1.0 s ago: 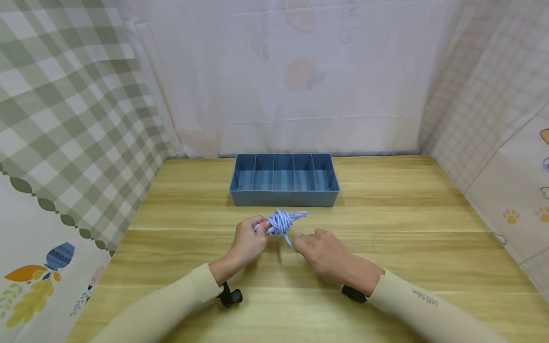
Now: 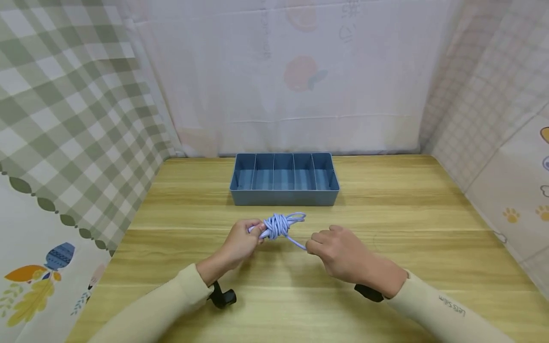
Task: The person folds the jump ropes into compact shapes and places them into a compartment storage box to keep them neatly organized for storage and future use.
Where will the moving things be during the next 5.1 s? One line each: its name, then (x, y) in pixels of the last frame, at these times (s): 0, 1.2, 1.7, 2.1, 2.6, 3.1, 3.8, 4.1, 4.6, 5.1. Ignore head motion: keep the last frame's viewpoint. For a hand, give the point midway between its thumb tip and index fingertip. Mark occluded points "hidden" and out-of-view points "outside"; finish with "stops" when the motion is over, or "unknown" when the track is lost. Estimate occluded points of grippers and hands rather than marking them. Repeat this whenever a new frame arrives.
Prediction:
light purple bundled jump rope: (276, 226) (296, 256) (289, 227) (287, 223) (287, 219) (286, 222) (283, 221) (284, 224) (285, 228) (284, 229)
left hand: (271, 231) (286, 259) (282, 234) (282, 230) (281, 229) (281, 231) (278, 232) (279, 236) (279, 241) (278, 241)
right hand: (320, 253) (318, 240) (315, 238) (312, 223) (310, 225) (305, 233) (303, 229) (308, 227) (311, 221) (311, 223)

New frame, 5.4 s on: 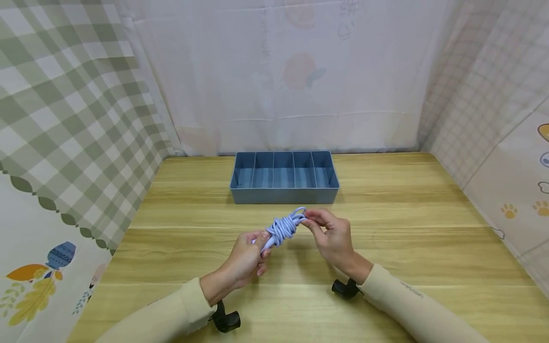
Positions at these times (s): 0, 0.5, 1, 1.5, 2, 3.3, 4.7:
left hand: (278, 239) (280, 242) (281, 243) (282, 245) (284, 244) (277, 236) (277, 228)
right hand: (308, 220) (309, 222) (310, 222) (310, 218) (315, 215) (308, 216) (297, 229)

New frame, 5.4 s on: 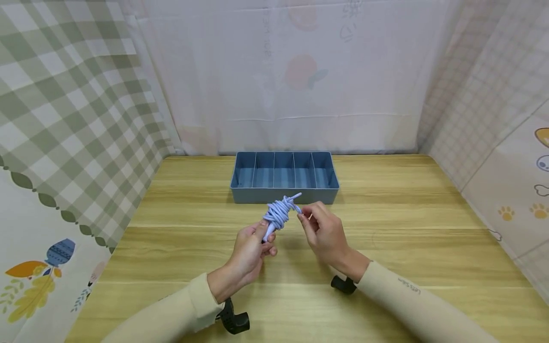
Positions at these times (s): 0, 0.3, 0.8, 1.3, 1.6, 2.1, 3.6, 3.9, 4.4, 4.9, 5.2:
light purple bundled jump rope: (279, 212) (280, 212) (281, 215) (276, 210) (274, 210) (263, 204) (259, 198) (260, 198) (258, 193) (256, 180) (257, 173)
left hand: (278, 225) (278, 227) (282, 228) (276, 225) (273, 226) (270, 224) (265, 216) (265, 216) (264, 211) (263, 197) (264, 189)
right hand: (305, 217) (310, 210) (314, 208) (321, 205) (328, 200) (337, 188) (338, 180) stops

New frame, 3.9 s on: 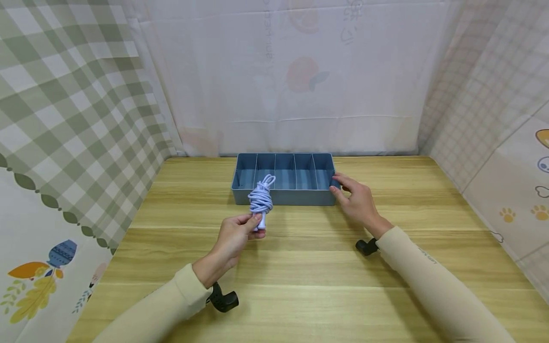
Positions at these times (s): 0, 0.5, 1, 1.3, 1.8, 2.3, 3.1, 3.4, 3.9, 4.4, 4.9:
light purple bundled jump rope: (261, 199) (259, 194) (257, 181) (258, 174) (259, 169) (262, 166) (261, 166) (262, 168) (265, 169) (267, 175) hidden
left hand: (266, 218) (265, 212) (264, 198) (265, 191) (266, 183) (268, 178) (267, 175) (268, 177) (269, 178) (272, 183) unknown

